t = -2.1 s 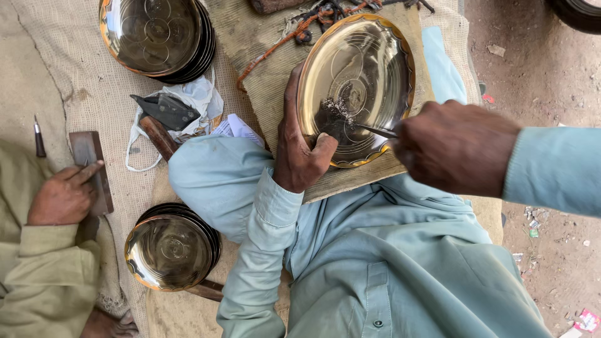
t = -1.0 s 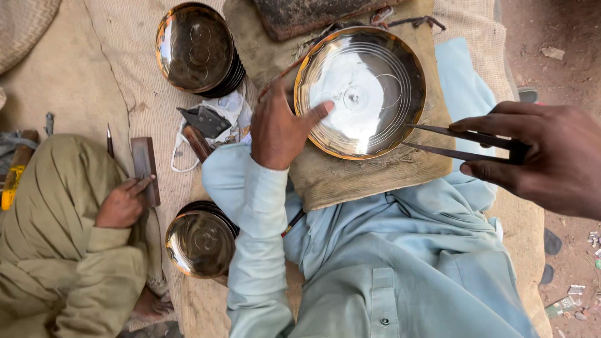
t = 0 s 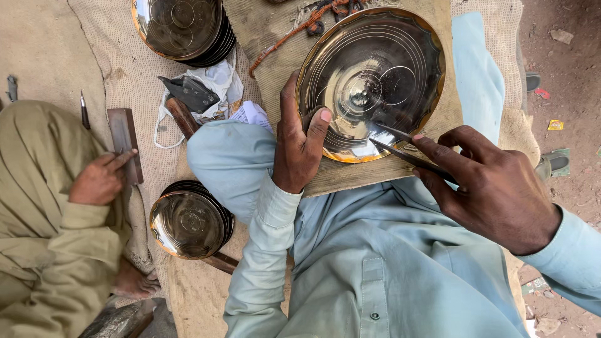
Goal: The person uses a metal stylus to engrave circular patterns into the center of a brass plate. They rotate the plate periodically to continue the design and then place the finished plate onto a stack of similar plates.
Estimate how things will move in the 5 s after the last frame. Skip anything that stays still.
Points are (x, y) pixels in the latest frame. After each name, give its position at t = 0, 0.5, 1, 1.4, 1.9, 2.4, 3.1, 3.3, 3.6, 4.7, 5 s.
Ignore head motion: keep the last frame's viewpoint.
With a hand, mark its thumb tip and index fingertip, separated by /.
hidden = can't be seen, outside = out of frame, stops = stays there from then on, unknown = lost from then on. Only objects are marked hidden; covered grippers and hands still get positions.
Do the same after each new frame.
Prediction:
engraved brass plate: (370, 84) (370, 88) (370, 89) (372, 89) (373, 89) (372, 88) (365, 86) (368, 87) (367, 89) (364, 75) (383, 80)
two-pronged metal engraving compass: (421, 153) (392, 130) (411, 133) (412, 131) (409, 130) (404, 126) (369, 119) (363, 119) (395, 133) (437, 121) (452, 116)
left hand: (326, 110)/(300, 69) (329, 114)/(300, 71) (329, 114)/(300, 72) (330, 114)/(302, 72) (331, 114)/(303, 72) (331, 114)/(303, 72) (332, 136)/(304, 66) (334, 132)/(306, 66) (331, 131)/(305, 65) (332, 130)/(306, 66) (323, 43)/outside
right hand: (424, 178)/(418, 142) (435, 138)/(427, 125) (419, 153)/(420, 119) (421, 153)/(422, 118) (423, 153)/(421, 118) (425, 151)/(418, 116) (396, 136)/(398, 123) (395, 152)/(397, 137) (460, 166)/(467, 152) (367, 139)/(375, 125) (460, 141)/(461, 114)

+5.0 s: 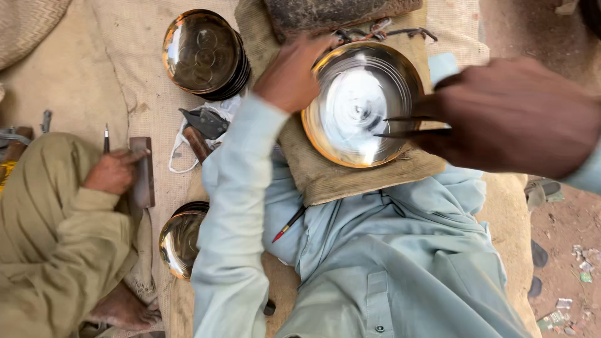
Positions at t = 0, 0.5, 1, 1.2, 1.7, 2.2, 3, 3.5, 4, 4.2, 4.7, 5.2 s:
engraved brass plate: (362, 104) (365, 96) (360, 92) (359, 90) (355, 94) (355, 96) (351, 99) stops
two-pronged metal engraving compass: (418, 127) (459, 137) (424, 158) (417, 157) (408, 154) (383, 135) (403, 137) (377, 133) (369, 120) (365, 121) (388, 133) (404, 118)
left hand: (311, 77)/(334, 36) (306, 80)/(295, 81) (321, 101)/(305, 67) (327, 118)/(296, 76) (326, 120)/(308, 82) (325, 121)/(309, 83) (327, 120)/(308, 83) (325, 131)/(309, 80) (333, 131)/(311, 73) stops
right hand: (426, 145)/(426, 125) (453, 162)/(463, 134) (426, 178)/(421, 145) (417, 175)/(412, 146) (413, 172)/(402, 143) (408, 141)/(400, 130) (407, 149)/(404, 123) (411, 161)/(381, 135) (386, 133)/(377, 118) (381, 136)/(387, 123) (438, 152)/(431, 142) (405, 137)/(407, 117)

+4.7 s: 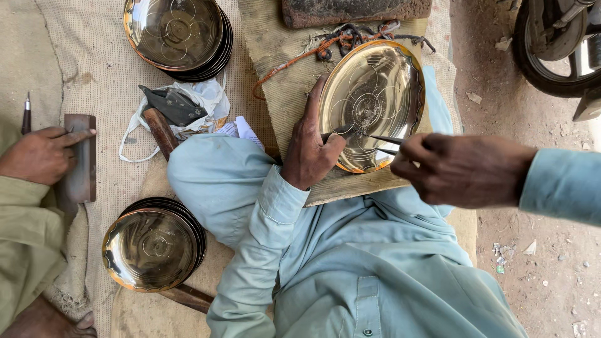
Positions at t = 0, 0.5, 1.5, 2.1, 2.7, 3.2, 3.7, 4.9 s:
engraved brass plate: (371, 106) (371, 107) (176, 67) (190, 26) stops
engraved brass plate: (149, 251) (149, 251) (149, 251) (149, 252) (107, 275) (372, 113) (376, 122) (373, 120)
two-pronged metal engraving compass: (389, 146) (408, 133) (466, 149) (453, 154) (482, 137) (470, 159) (433, 172) (422, 170)
left hand: (335, 137)/(323, 74) (335, 139)/(322, 77) (168, 99)/(131, 85) (138, 270)/(104, 276) (99, 309)/(58, 294) (314, 150)/(305, 107) (341, 161)/(316, 114) (341, 163)/(311, 113)
right hand: (437, 168)/(430, 158) (411, 151)/(408, 132) (446, 167)/(448, 133) (443, 166)/(443, 145) (486, 138)/(469, 123) (471, 185)/(463, 150) (429, 194)/(426, 158) (425, 188)/(413, 157)

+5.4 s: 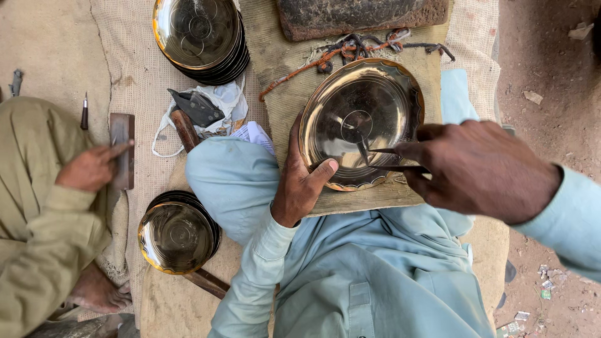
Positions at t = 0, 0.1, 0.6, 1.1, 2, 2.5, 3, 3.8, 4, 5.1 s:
two-pronged metal engraving compass: (399, 161) (408, 167) (412, 161) (390, 155) (370, 147) (391, 162) (417, 147) (396, 143) (405, 146) (468, 169)
left hand: (334, 164)/(310, 111) (335, 163)/(309, 111) (335, 164)/(311, 111) (335, 166)/(314, 111) (337, 167)/(315, 105) (337, 165)/(316, 104) (338, 166)/(320, 105) (336, 168)/(319, 108) (334, 170)/(317, 109) (313, 119)/(294, 101)
right hand: (423, 175)/(402, 156) (417, 183)/(405, 153) (410, 179)/(410, 147) (422, 179)/(402, 154) (387, 164)/(387, 154) (425, 205)/(423, 186) (421, 169)/(416, 140) (401, 151)/(423, 153) (380, 149)/(386, 140) (460, 196)/(466, 164)

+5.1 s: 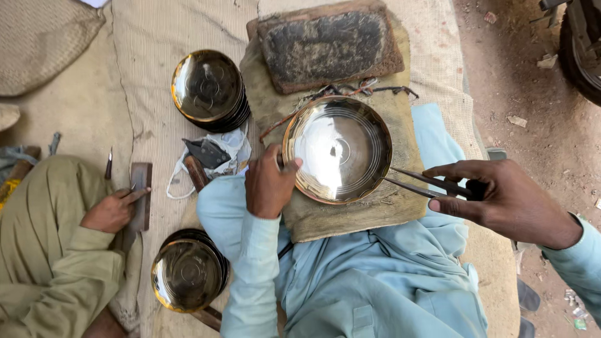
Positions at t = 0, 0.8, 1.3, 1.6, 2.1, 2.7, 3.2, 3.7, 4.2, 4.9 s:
two-pronged metal engraving compass: (434, 185) (382, 204) (384, 200) (364, 181) (367, 186) (372, 192) (370, 190) (362, 181) (377, 178) (374, 178)
left hand: (302, 157)/(286, 145) (313, 169)/(290, 137) stops
right hand: (430, 207)/(434, 182) (385, 223)/(377, 193) (388, 218)/(376, 189) (383, 191)/(365, 176) (385, 197)/(373, 179) (384, 206)/(375, 183) (380, 207)/(375, 181) (388, 186)/(388, 179) (380, 191)/(379, 168) (378, 193)/(373, 168)

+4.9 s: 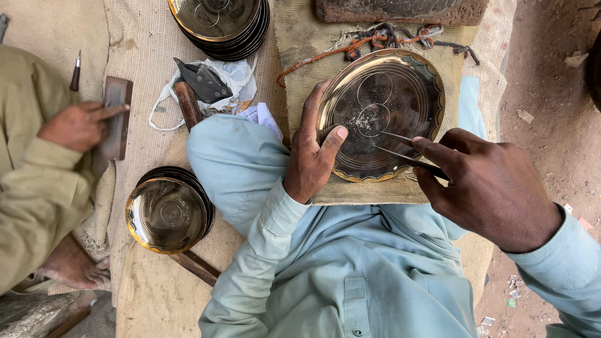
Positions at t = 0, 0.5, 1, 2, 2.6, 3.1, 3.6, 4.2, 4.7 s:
engraved brass plate: (380, 115) (380, 113) (383, 105) (384, 102) (382, 100) (387, 100) (367, 109) (395, 110) (395, 107)
two-pronged metal engraving compass: (415, 154) (409, 146) (387, 135) (413, 133) (407, 147) (343, 108) (481, 176) (434, 180) (427, 180)
left hand: (344, 127)/(323, 81) (343, 137)/(326, 77) (341, 139)/(335, 65) (344, 133)/(340, 61) (337, 135)/(335, 60) (342, 123)/(338, 48) (328, 117)/(304, 81) (368, 132)/(347, 75) (363, 130)/(356, 91)
right hand: (416, 173)/(417, 142) (424, 166)/(418, 137) (417, 155)/(397, 132) (428, 142)/(412, 126) (412, 142)/(437, 178) (366, 155)/(381, 155) (482, 197)/(478, 169) (429, 198)/(433, 164) (425, 197)/(426, 164)

